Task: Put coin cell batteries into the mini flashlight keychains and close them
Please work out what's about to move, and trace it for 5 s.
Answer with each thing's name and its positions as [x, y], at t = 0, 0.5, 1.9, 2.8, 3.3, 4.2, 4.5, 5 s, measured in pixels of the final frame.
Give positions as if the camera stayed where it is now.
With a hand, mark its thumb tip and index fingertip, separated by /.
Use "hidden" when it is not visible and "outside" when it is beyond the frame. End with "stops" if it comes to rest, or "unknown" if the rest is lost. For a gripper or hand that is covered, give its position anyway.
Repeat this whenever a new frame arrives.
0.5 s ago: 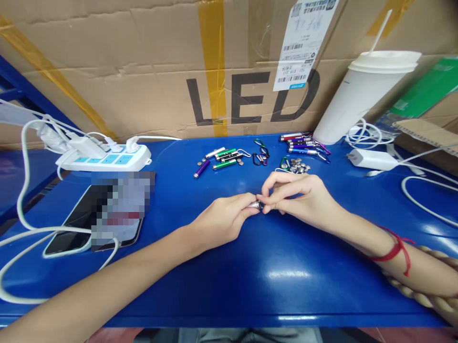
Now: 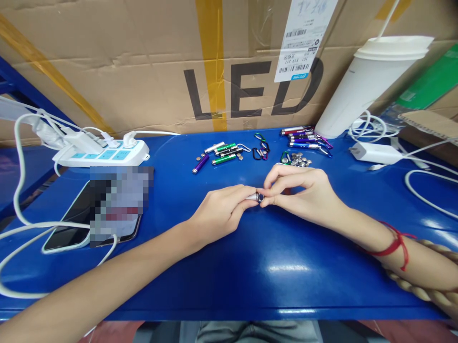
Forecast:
silver mini flashlight body: [253, 197] [253, 195] [242, 192] [245, 196] [244, 197] [236, 185] [237, 187] [241, 189]
silver carabiner with end cap: hidden hidden hidden [284, 166] [282, 167] [255, 190] [255, 194] [258, 199]
left hand: [252, 198]/[262, 199] [253, 198]/[260, 201] [250, 194]/[250, 187] [253, 196]/[247, 199] [254, 195]/[245, 202] [245, 187]/[236, 196] [248, 189]/[237, 196] [250, 192]/[241, 199]
right hand: [258, 202]/[263, 205] [260, 199]/[261, 200] [259, 185]/[252, 174] [268, 177]/[267, 152] [288, 169]/[287, 172] [259, 196]/[246, 186] [256, 199]/[247, 188] [256, 198]/[257, 202]

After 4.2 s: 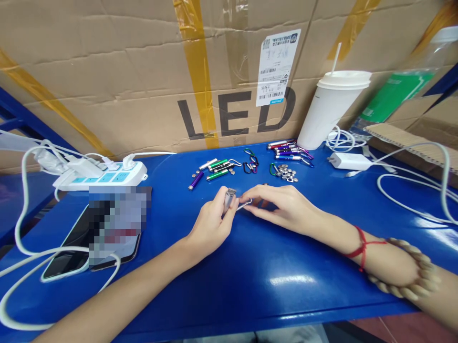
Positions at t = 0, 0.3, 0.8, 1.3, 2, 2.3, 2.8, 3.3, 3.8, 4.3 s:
silver mini flashlight body: [229, 200] [230, 201] [233, 203] [231, 201] [224, 198] [226, 198] [230, 200] [234, 203] [240, 201] [243, 201]
silver carabiner with end cap: [245, 204] [245, 207] [249, 211] [248, 204] [243, 203] [243, 202] [246, 206] [246, 193] [245, 195] [255, 197]
left hand: [237, 201]/[230, 210] [240, 202]/[230, 210] [242, 205]/[234, 212] [245, 203]/[234, 210] [238, 198]/[229, 203] [238, 200]/[231, 205] [239, 202]/[230, 209] [244, 207]/[234, 214] [243, 205]/[245, 215] [240, 200]/[246, 203]
right hand: [249, 209]/[238, 200] [247, 212]/[239, 202] [247, 210]/[249, 214] [246, 206]/[248, 210] [246, 205]/[236, 189] [245, 207]/[237, 191] [245, 212]/[238, 203] [252, 199]/[244, 196] [252, 202]/[239, 191] [249, 205]/[236, 180]

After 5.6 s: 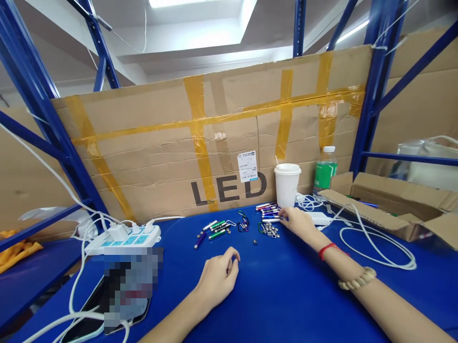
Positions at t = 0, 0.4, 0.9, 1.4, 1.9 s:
left hand: [234, 261]/[239, 263] [234, 264]/[241, 267] [235, 266]/[241, 269] [227, 258]/[232, 249] [231, 263]/[237, 251]
right hand: [283, 219]/[280, 216] [255, 233]/[250, 234] [245, 247]/[241, 227] [245, 250]/[237, 240] [245, 250]/[236, 243]

